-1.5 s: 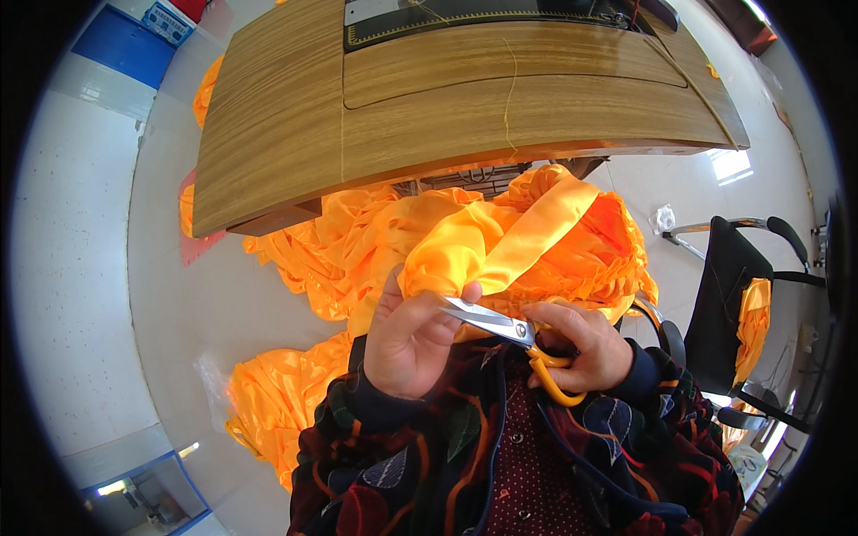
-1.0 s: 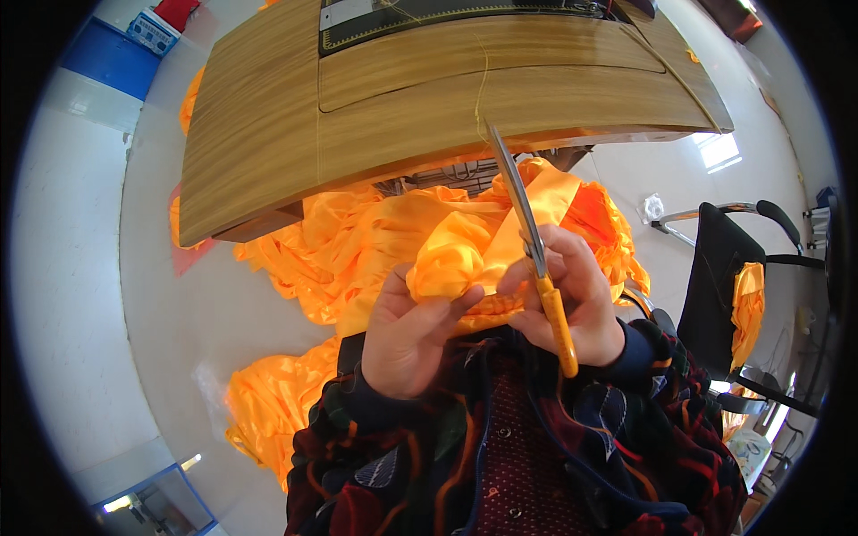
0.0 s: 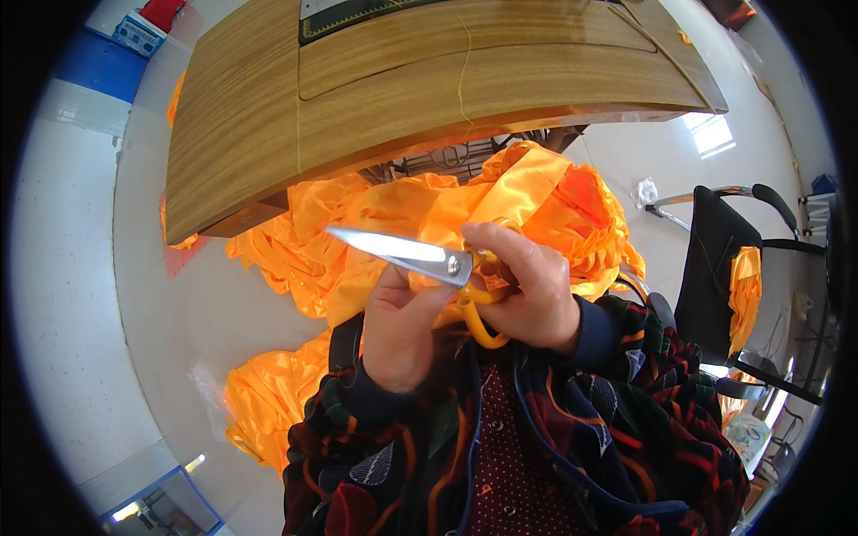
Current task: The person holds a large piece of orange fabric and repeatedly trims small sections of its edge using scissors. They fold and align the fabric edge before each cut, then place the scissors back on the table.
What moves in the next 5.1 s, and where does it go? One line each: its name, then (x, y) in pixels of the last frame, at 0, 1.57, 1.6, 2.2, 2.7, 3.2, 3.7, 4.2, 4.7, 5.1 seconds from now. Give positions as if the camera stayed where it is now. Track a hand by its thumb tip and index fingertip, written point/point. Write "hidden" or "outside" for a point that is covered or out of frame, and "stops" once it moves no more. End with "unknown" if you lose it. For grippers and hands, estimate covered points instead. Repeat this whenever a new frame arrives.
orange-handled scissors: (464, 272) (487, 229) (488, 229) (488, 233) (538, 319) (533, 325) stops
large orange satin fabric: (442, 218) (441, 232) (441, 232) (443, 232) (434, 228) stops
left hand: (445, 287)/(443, 260) (450, 301)/(465, 267) (455, 306)/(466, 269) (453, 307)/(470, 274) (417, 286)/(426, 251) stops
right hand: (461, 279)/(467, 225) (477, 290)/(464, 228) (477, 289)/(464, 228) (473, 295)/(462, 227) (567, 360)/(502, 313) (549, 362)/(507, 331) (545, 361)/(503, 328) (546, 359)/(502, 325) (542, 359)/(506, 331) (543, 361)/(506, 331)

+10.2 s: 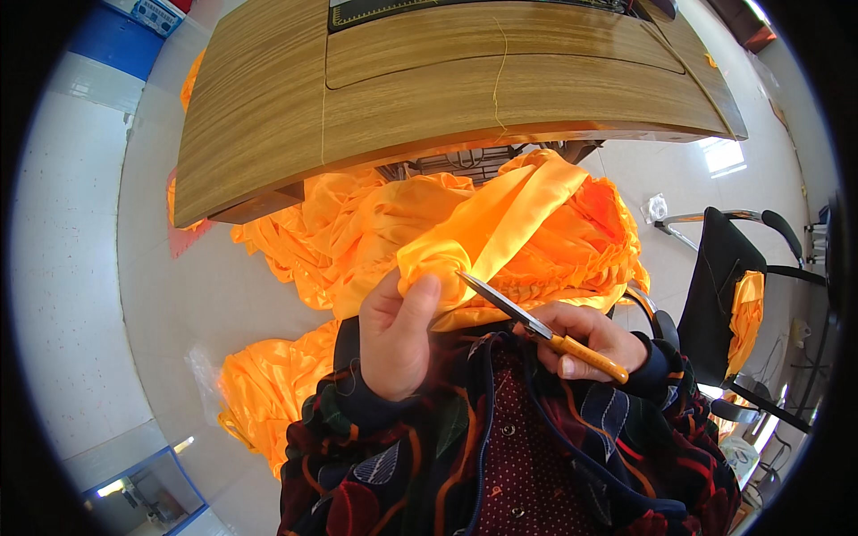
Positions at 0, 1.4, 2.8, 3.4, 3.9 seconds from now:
orange-handled scissors: hidden (578, 300) (602, 45) stops
left hand: (424, 284)/(445, 256) (439, 294)/(445, 247) (474, 299)/(461, 261) (437, 278)/(436, 273) (455, 297)/(450, 281)

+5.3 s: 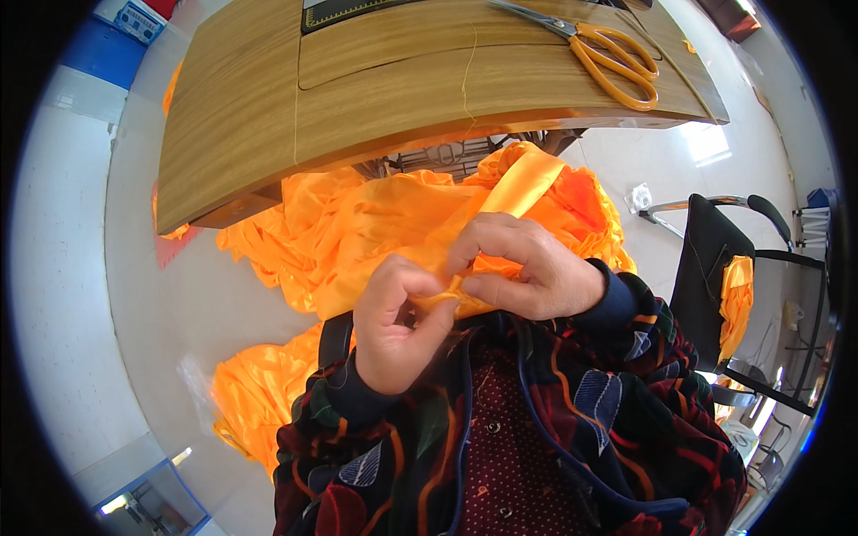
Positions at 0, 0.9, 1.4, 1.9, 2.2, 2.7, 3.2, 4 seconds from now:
left hand: (452, 302)/(438, 293) (434, 299)/(425, 293) (436, 302)/(429, 295) (432, 303)/(434, 290) (431, 300)/(432, 284) (432, 297)/(429, 290) (422, 283)/(425, 278) (431, 294)/(439, 299)
right hand: (472, 289)/(459, 272) (465, 298)/(466, 290) (468, 294)/(462, 285) (470, 295)/(462, 283) (471, 292)/(460, 279) (470, 272)/(469, 266) (463, 290)/(466, 267) (477, 283)/(472, 286)

